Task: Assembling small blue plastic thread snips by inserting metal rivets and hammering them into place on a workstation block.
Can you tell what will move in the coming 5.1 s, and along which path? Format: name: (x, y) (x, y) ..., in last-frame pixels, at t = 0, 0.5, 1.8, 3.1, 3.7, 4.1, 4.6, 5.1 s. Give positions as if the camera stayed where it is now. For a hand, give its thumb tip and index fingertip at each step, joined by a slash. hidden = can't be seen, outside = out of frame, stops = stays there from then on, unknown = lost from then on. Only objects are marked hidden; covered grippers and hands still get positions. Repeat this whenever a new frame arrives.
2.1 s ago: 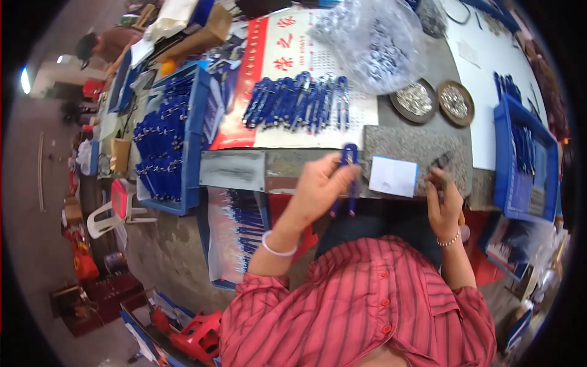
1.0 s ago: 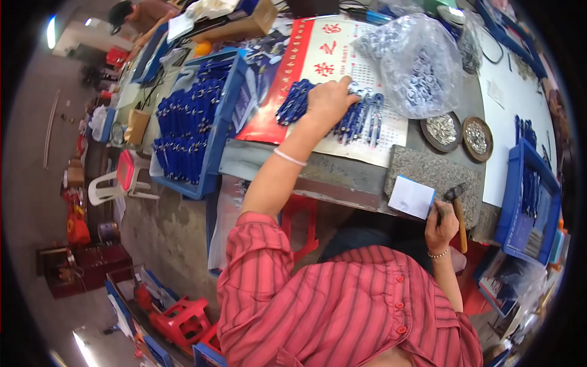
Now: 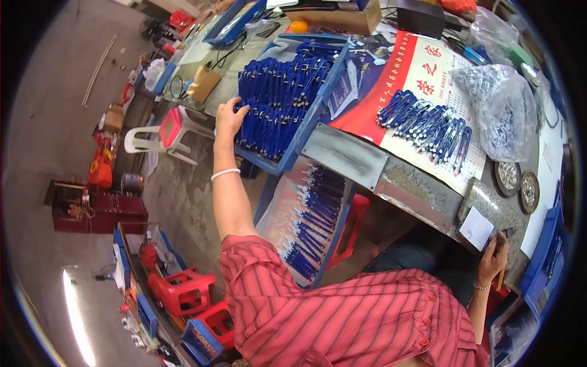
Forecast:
blue plastic thread snips: hidden hidden (480, 251) (464, 262) stops
left hand: (247, 108)/(239, 99) (248, 105)/(244, 100) (484, 255)/(487, 240) (466, 259)/(468, 254) stops
right hand: (495, 241)/(499, 233) (494, 241)/(497, 235) (468, 260)/(463, 257) (461, 271)/(462, 270) (460, 272)/(464, 273) (466, 270)/(467, 272) (467, 269)/(467, 271) (464, 270)/(463, 266)

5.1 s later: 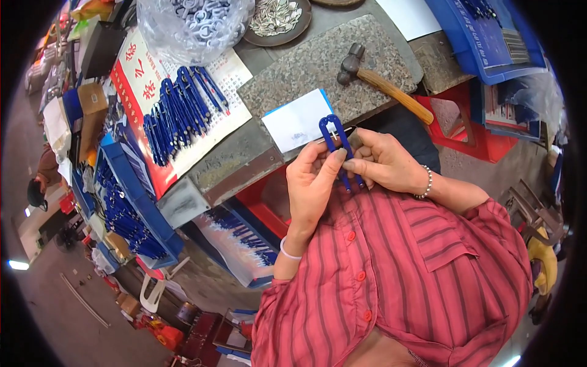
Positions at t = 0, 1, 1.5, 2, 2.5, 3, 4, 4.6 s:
right hand: (347, 163)/(346, 156) (350, 168)/(347, 157) (349, 168)/(352, 162) (348, 168)/(348, 160) (345, 170)/(348, 163) (344, 165)/(347, 163) (342, 162)/(348, 163) (346, 168)/(358, 168)

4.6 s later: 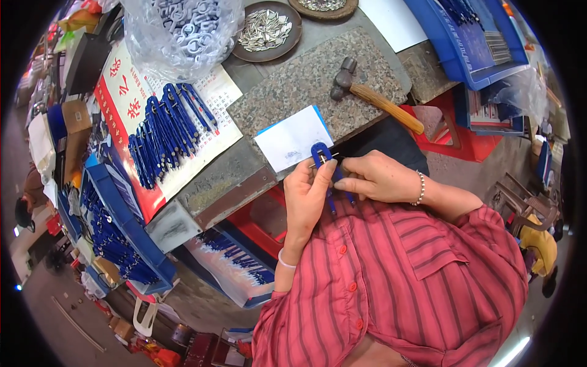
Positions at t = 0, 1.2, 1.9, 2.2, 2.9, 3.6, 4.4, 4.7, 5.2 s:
wooden-handled hammer: (374, 98) (374, 98) (374, 98) (374, 98) (374, 98) (374, 98) (377, 92) (387, 103) (358, 148)
small metal rivet: hidden hidden (336, 3) (336, 68) (323, 145) (321, 145) hidden hidden hidden
right hand: (340, 184)/(351, 181) outside (340, 2)/(334, 14) (339, 71)/(341, 78) (334, 146)/(325, 139) (332, 144)/(323, 136) (401, 109)/(385, 83) (395, 126)/(389, 98) (381, 171)/(365, 142)

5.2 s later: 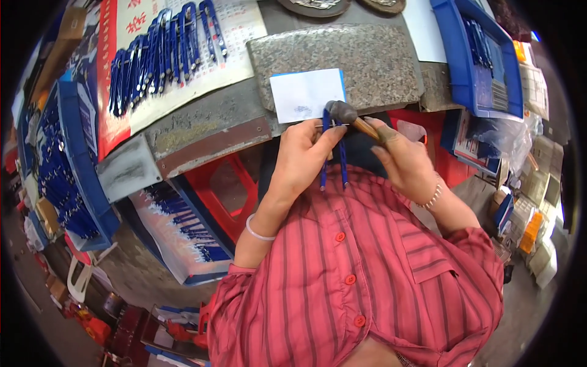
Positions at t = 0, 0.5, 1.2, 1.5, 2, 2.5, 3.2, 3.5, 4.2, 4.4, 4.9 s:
blue plastic thread snips: (334, 147) (334, 142) (341, 160) (322, 142) (333, 140) (329, 124) (102, 91) (112, 88) (104, 95) stops
wooden-handled hammer: (365, 128) (370, 121) (398, 100) stops
left hand: (342, 129)/(334, 143) (340, 133)/(332, 145) (348, 150)/(339, 148) (327, 132)/(328, 128) (337, 151)/(335, 139) (328, 137)/(328, 123) (102, 92)/(105, 93) (112, 85)/(110, 82) (62, 201)/(58, 200) (70, 198)/(64, 198) (63, 204)/(64, 207)
right hand: (381, 157)/(377, 124) (378, 148)/(375, 116) (349, 124)/(339, 113) (337, 156)/(334, 148) (341, 163)/(343, 163) (337, 150)/(335, 145) (362, 92)/(359, 85) (359, 88)/(357, 83) (361, 84)/(358, 78) stops

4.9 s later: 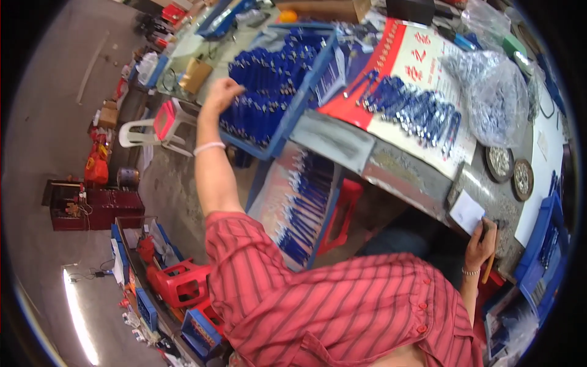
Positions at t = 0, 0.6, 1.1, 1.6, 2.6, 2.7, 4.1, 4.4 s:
blue plastic thread snips: hidden (238, 104) (278, 113) (464, 242) (453, 246) (453, 246) (449, 246) (448, 246)
left hand: (240, 90)/(235, 91) (238, 84)/(232, 84) (264, 85)/(264, 82) (463, 238)/(467, 227) (456, 244)/(455, 242) stops
right hand: (482, 223)/(484, 219) (483, 221)/(485, 216) (474, 231)/(478, 221) (456, 251)/(455, 246) (452, 254)/(451, 260) (452, 254)/(451, 260) (448, 254)/(446, 260) (448, 254)/(446, 260)

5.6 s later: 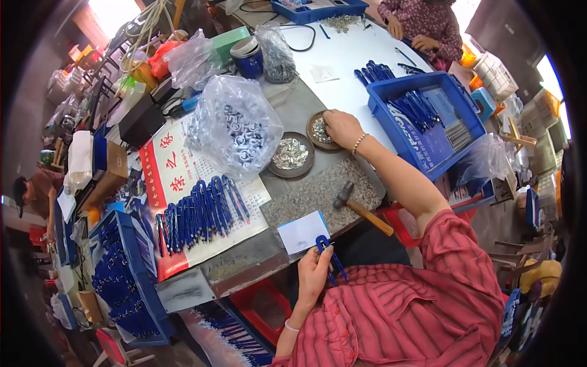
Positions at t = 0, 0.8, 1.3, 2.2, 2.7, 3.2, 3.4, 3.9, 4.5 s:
small metal rivet: hidden (341, 196) (333, 224) (330, 225) (329, 229) (328, 232) (325, 233) hidden hidden
right hand: (327, 126)/(329, 122) (342, 193)/(340, 189) (336, 220)/(332, 224) (334, 220)/(329, 225) (335, 224)/(327, 225) (330, 232)/(331, 231) (330, 234)/(330, 229) (334, 240)/(327, 233) (334, 240)/(326, 234)

